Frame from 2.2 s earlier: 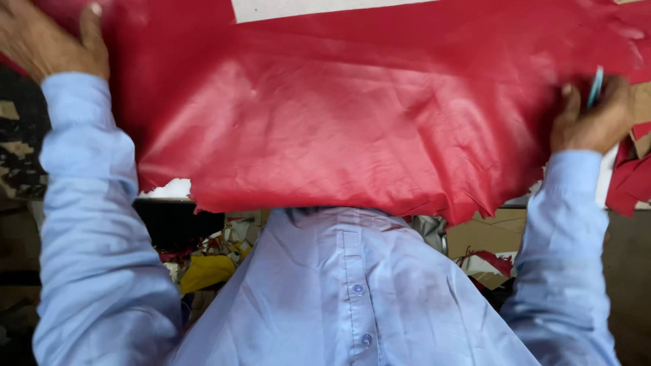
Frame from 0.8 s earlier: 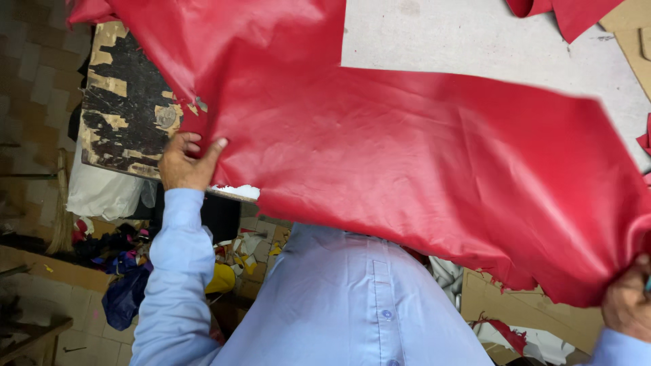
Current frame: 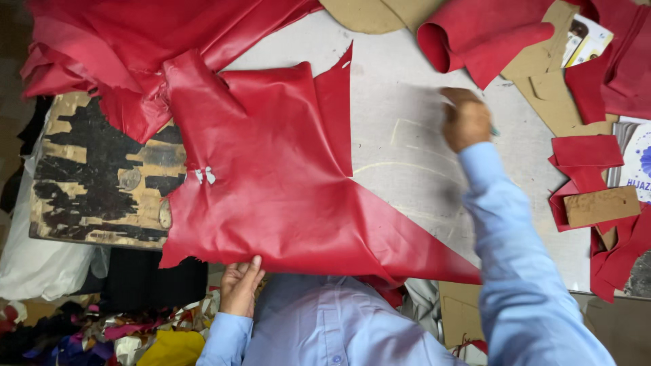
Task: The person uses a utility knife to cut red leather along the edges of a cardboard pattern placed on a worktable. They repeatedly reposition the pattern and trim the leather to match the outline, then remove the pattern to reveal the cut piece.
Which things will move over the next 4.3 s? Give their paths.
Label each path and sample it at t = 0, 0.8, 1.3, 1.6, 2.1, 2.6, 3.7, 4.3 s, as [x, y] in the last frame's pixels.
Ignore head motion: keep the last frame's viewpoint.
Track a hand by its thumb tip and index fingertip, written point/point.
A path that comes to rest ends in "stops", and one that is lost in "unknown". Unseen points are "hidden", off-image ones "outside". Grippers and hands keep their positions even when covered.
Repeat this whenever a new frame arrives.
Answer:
large ragged red leather hide: [280, 178] [274, 201] [400, 161] [376, 198] [360, 181] [371, 235] [424, 129] [417, 150]
teal utility knife: [491, 128] [470, 72] [470, 72] [470, 72] [470, 72] [470, 72] hidden hidden
left hand: [253, 260]/[244, 257] [145, 232]/[150, 214] unknown
right hand: [445, 110]/[440, 94] [422, 156]/[411, 151] [549, 343]/[613, 348] [481, 330]/[488, 334] [429, 135]/[442, 123] [514, 263]/[506, 243] unknown

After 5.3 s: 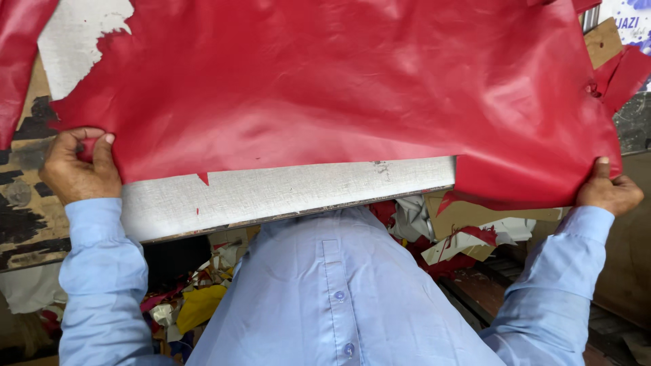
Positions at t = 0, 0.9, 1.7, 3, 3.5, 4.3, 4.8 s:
large ragged red leather hide: [346, 81] [345, 90] [289, 75] [395, 72] stops
left hand: [108, 146]/[102, 145] [136, 165]/[117, 146] [134, 180]/[76, 153] [216, 286]/[231, 251] [312, 182]/[310, 144] [325, 122]/[297, 64] outside
right hand: [604, 160]/[606, 181] [304, 103]/[343, 53] [160, 100]/[142, 23] [193, 228]/[171, 171] [317, 177]/[348, 116] [443, 154]/[500, 113] [436, 161]/[494, 120]

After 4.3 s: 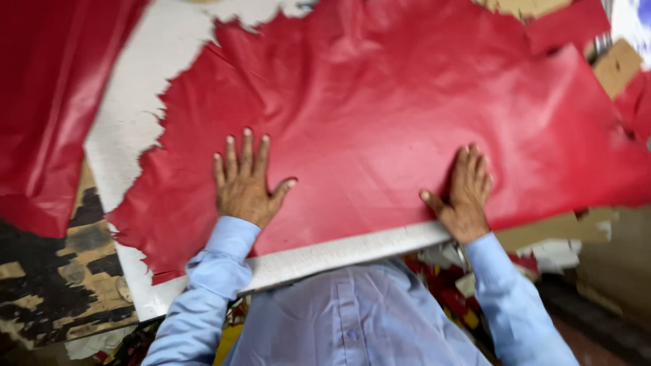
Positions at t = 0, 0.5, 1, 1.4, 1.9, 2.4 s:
left hand: [296, 180]/[263, 132] [219, 46]/[173, 24] outside outside unknown
right hand: [418, 192]/[465, 146] [414, 197]/[462, 152] [407, 193]/[460, 150] [408, 182]/[462, 145] [409, 169]/[465, 130] [426, 197]/[472, 157]

